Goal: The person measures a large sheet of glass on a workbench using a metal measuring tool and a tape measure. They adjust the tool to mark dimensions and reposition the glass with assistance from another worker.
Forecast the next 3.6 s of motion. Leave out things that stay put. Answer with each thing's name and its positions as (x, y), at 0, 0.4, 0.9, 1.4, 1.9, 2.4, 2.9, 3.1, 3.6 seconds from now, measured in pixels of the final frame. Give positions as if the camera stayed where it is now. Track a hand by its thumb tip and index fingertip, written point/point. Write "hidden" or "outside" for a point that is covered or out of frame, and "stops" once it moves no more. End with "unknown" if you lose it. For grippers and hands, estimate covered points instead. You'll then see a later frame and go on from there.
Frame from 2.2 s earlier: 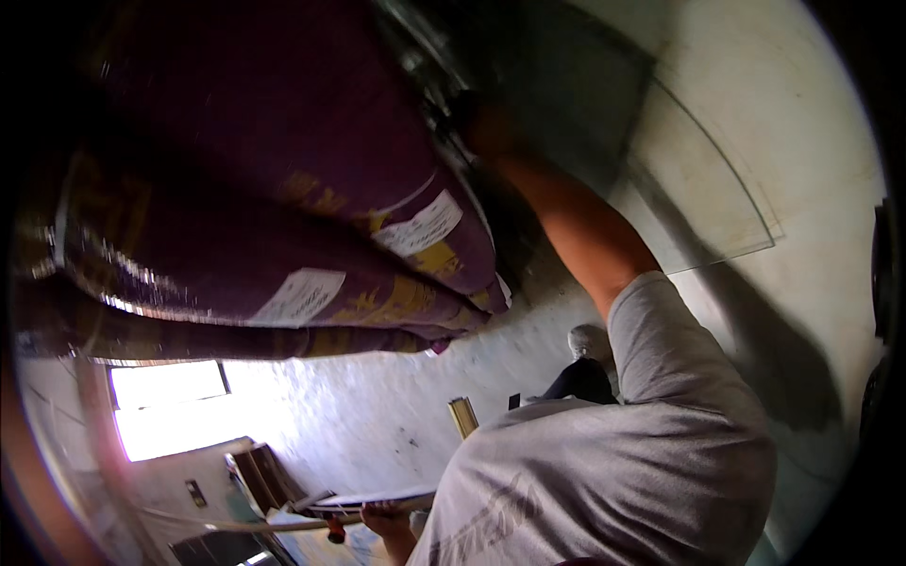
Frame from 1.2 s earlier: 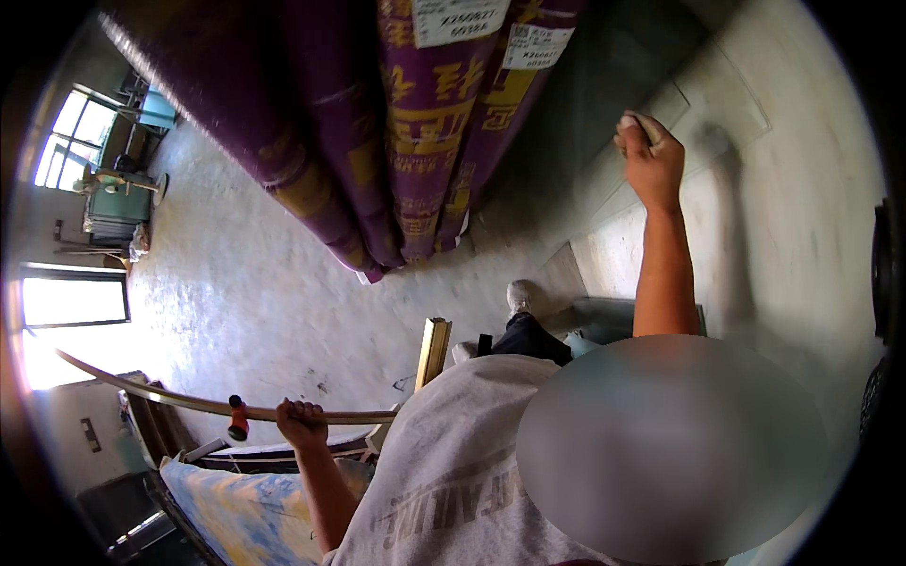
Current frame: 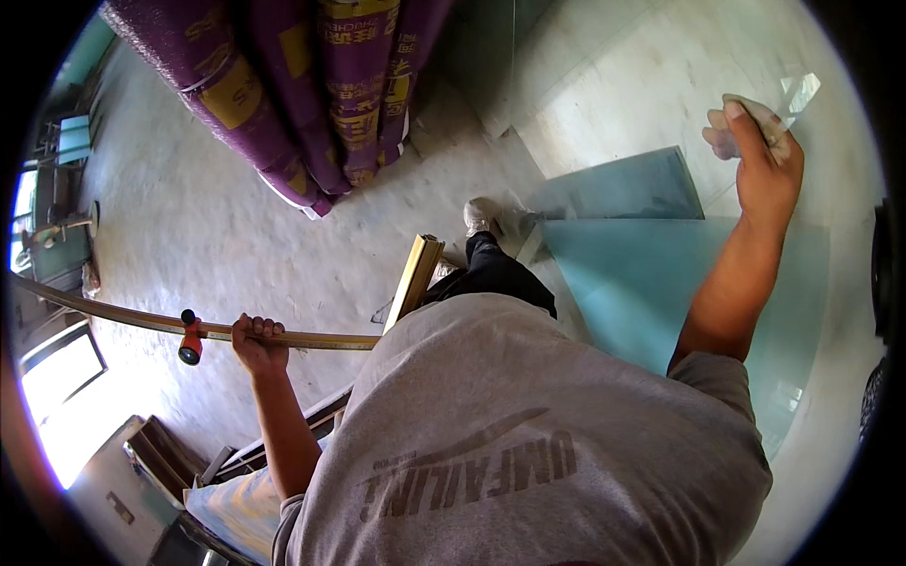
gold T-square glass cutter with orange slider: (190, 328) (202, 296) (229, 363) (297, 468) (320, 477) (345, 504) (383, 516) (420, 530) (523, 532)
clear rectangular glass sheet: (630, 149) (645, 187) (665, 239) (692, 281) (650, 271) (562, 302) (445, 414) (423, 456) (408, 529)
left hand: (243, 314)/(248, 327) (254, 289)/(258, 302) (290, 342)/(297, 359) (352, 433)/(363, 443) (378, 451)/(384, 457) (397, 478)/(399, 484) (416, 497)/(421, 496) (439, 507)/(444, 505) (519, 509)/(526, 505)
right hand: (732, 102)/(725, 99) (753, 196)/(751, 185) (717, 262)/(717, 250) (723, 283)/(710, 267) (720, 263)/(698, 259) (711, 275)/(687, 258) (563, 426)/(550, 359) (433, 495)/(429, 436) outside

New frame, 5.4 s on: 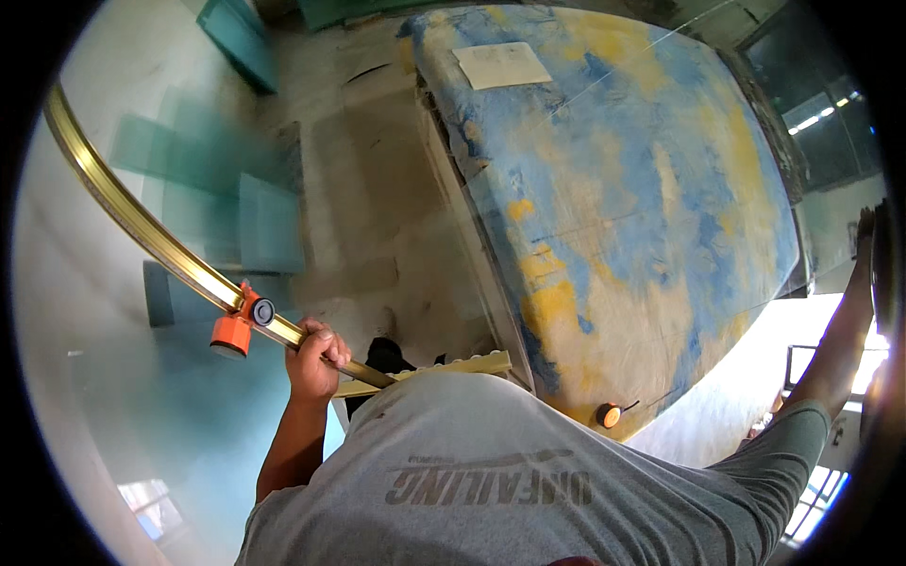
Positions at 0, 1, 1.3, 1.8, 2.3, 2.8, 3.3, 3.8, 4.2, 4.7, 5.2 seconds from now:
gold T-square glass cutter with orange slider: (243, 304) hidden hidden hidden (88, 414) (106, 197) (186, 81) (266, 38) (342, 17) (373, 19) (409, 47)
clear rectangular glass sheet: (665, 226) (602, 256) (599, 224) (557, 286) (549, 275) (561, 235) (576, 207) (616, 191) (632, 193) (623, 198) (623, 198)
orange and black tape measure: (609, 415) (609, 415) (609, 415) (609, 415) (609, 415) (609, 415) (609, 415) (609, 415) (609, 415) (605, 432) (503, 169)
left hand: (325, 332)/(320, 338) (122, 371)/(127, 396) (72, 451)/(83, 470) (177, 526)/(174, 529) (160, 422)/(158, 430) (164, 240)/(160, 245) (207, 137)/(200, 138) (288, 93)/(277, 96) (360, 75)/(347, 77) (376, 80)/(364, 79) (410, 110)/(397, 110)

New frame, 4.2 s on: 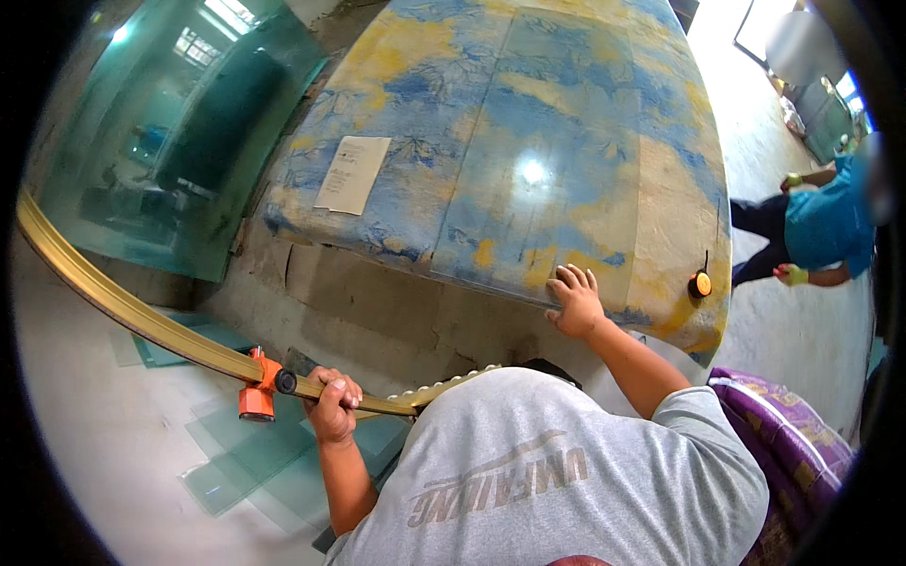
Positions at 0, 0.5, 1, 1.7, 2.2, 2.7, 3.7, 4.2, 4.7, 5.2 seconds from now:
gold T-square glass cutter with orange slider: (265, 374) (275, 342) (326, 328) (327, 331) (310, 334) (302, 339) (315, 332) (312, 294) (351, 265) (396, 233)
orange and black tape measure: (699, 284) (712, 292) (512, 338) (615, 299) (661, 295) (669, 290) (692, 281) (699, 286) stops
left hand: (338, 381)/(333, 392) (348, 368)/(340, 376) (398, 360)/(391, 368) (393, 358)/(392, 367) (379, 353)/(373, 361) (372, 357)/(366, 363) (382, 356)/(379, 364) (380, 320)/(375, 337) (413, 298)/(408, 314) (439, 289)/(429, 299)
right hand: (555, 310)/(553, 282) (702, 295)/(717, 275) (501, 339)/(484, 315) (611, 301)/(605, 287) (655, 295)/(656, 291) (663, 291)/(666, 286) (682, 264)/(696, 260) (701, 257)/(719, 252) (592, 221)/(592, 207) (388, 212)/(403, 238)

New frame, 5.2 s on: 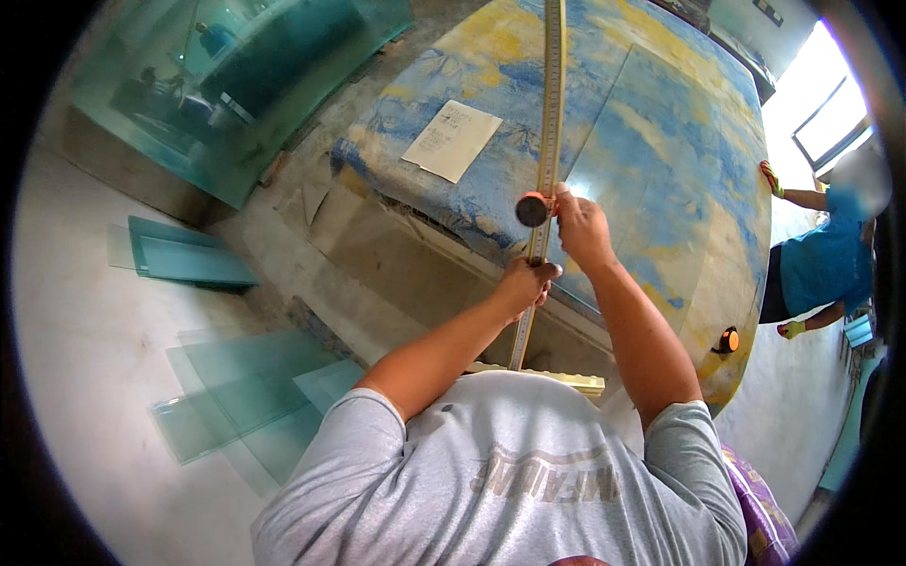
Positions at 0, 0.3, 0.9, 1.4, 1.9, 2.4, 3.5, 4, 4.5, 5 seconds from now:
gold T-square glass cutter with orange slider: (545, 205) (558, 204) (568, 218) (572, 221) (581, 231) (586, 233) (591, 233) (593, 237) (605, 240) (611, 241)
left hand: (558, 270)/(546, 276) (535, 237)/(549, 275) (541, 241)/(550, 285) (544, 241)/(549, 285) (551, 250)/(553, 292) (559, 254)/(558, 295) (561, 254)/(561, 296) (563, 257)/(562, 299) (572, 262)/(570, 304) (578, 263)/(573, 305)
right hand: (562, 183)/(550, 212) (575, 189)/(566, 219) (587, 208)/(572, 223) (591, 214)/(575, 233) (601, 223)/(584, 235) (606, 227)/(587, 243) (611, 225)/(589, 243) (613, 229)/(591, 247) (623, 234)/(603, 253) (629, 236)/(609, 256)

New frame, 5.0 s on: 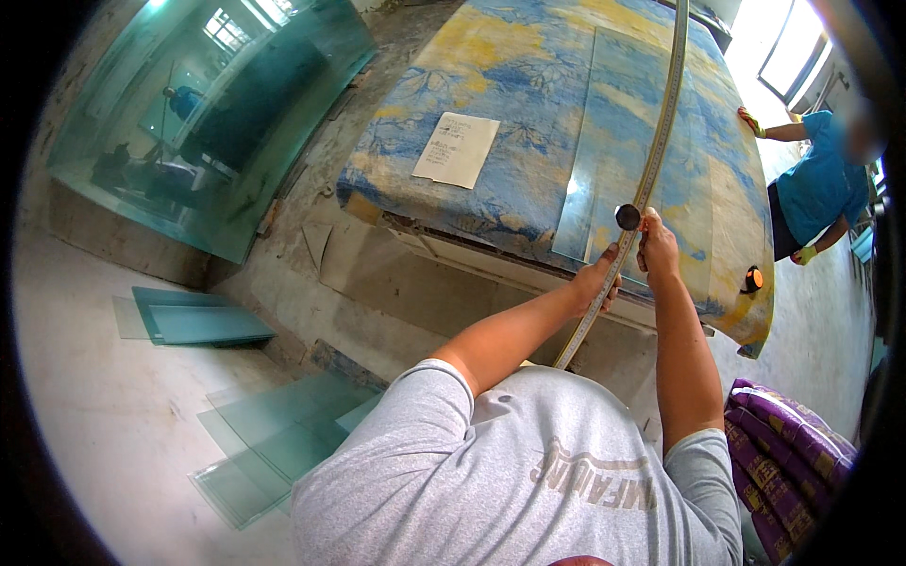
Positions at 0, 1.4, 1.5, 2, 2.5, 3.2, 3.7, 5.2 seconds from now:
gold T-square glass cutter with orange slider: (637, 216) (597, 198) (598, 197) (600, 196) (600, 197) (598, 182) (619, 182) (599, 200)
left hand: (613, 244)/(615, 284) (580, 228)/(591, 262) (582, 228)/(592, 263) (582, 222)/(593, 259) (580, 226)/(592, 262) (581, 212)/(595, 250) (606, 214)/(621, 248) (593, 236)/(610, 266)
right hand: (652, 208)/(638, 231) (471, 314)/(485, 308) (450, 325)/(461, 318) (466, 318)/(479, 312) (455, 315)/(471, 309) (462, 316)/(472, 303) (537, 360)/(522, 341) (619, 381)/(598, 363)

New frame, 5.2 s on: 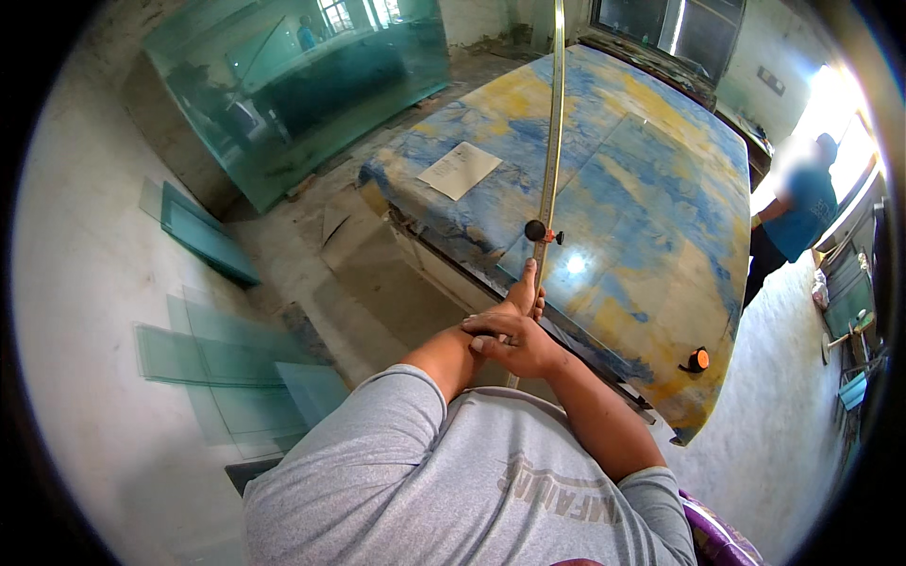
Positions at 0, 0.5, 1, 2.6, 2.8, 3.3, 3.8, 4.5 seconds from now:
right hand: (479, 346)/(468, 326) (442, 329)/(448, 335) (470, 313)/(472, 320) (455, 317)/(455, 319) (458, 318)/(459, 319) stops

